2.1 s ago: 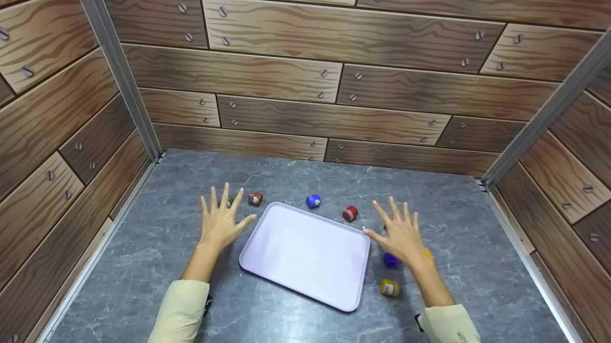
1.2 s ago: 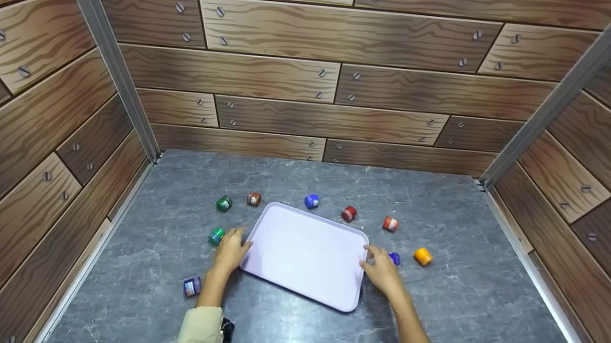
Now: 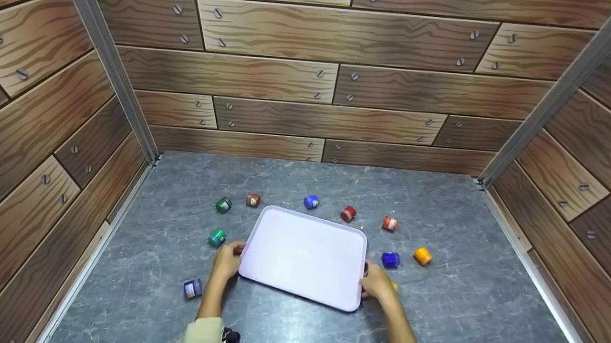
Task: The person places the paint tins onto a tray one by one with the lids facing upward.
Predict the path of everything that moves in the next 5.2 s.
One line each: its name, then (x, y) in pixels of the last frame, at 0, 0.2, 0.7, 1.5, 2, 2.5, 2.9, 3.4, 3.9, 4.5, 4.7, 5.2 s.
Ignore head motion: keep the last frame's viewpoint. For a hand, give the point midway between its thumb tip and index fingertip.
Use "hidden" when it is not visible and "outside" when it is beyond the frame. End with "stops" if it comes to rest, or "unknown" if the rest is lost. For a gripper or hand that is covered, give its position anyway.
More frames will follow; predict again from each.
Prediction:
left hand: (253, 253) (253, 256) (251, 264) (250, 274) (249, 276) (249, 276) (253, 266) stops
right hand: (372, 274) (372, 272) (373, 269) (372, 263) (372, 262) (370, 261) (371, 259) (380, 255) (406, 246) (402, 228) stops

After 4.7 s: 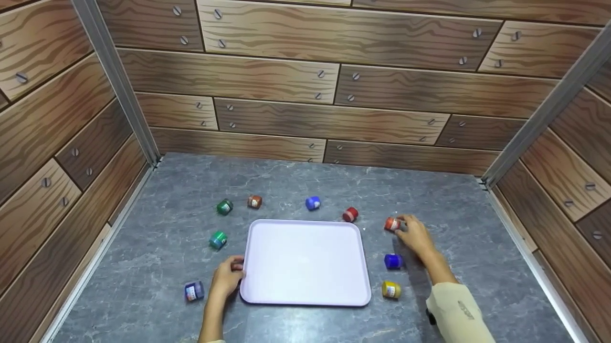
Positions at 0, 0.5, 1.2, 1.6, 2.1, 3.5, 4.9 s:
red-orange paint tin: (392, 224) (391, 227) (387, 229) (389, 230) (391, 232) (382, 236) (355, 264)
right hand: (404, 227) (402, 226) (395, 227) (396, 229) (398, 232) (388, 234) (361, 263)

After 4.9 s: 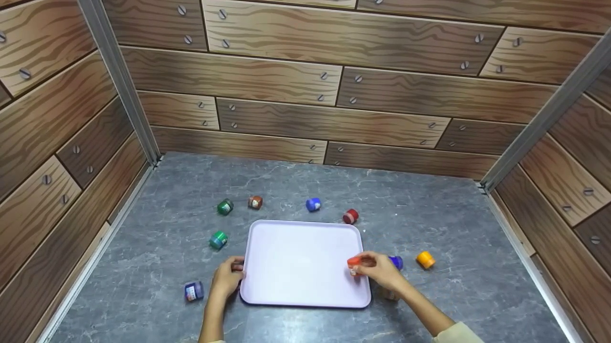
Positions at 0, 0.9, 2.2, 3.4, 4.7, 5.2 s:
red-orange paint tin: (355, 266) (350, 280) (353, 290) stops
right hand: (362, 265) (358, 282) (359, 291) (392, 274) (395, 290) (389, 293)

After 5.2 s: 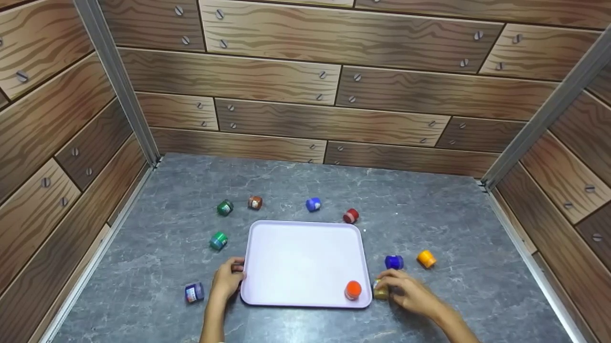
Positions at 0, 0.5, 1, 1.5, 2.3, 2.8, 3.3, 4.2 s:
yellow paint tin: (381, 290) (382, 283) (381, 282) (379, 281) (379, 279) (376, 272) (367, 268) (355, 272)
right hand: (390, 293) (387, 284) (386, 283) (386, 282) (386, 280) (383, 274) (373, 271) (362, 274)

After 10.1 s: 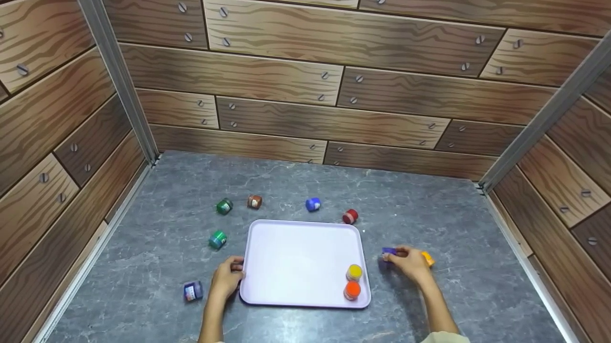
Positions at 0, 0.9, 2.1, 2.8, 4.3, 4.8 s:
dark blue paint tin: (389, 254) (368, 249) (353, 252) stops
right hand: (395, 256) (374, 251) (359, 254) (378, 244) (432, 262) (428, 260)

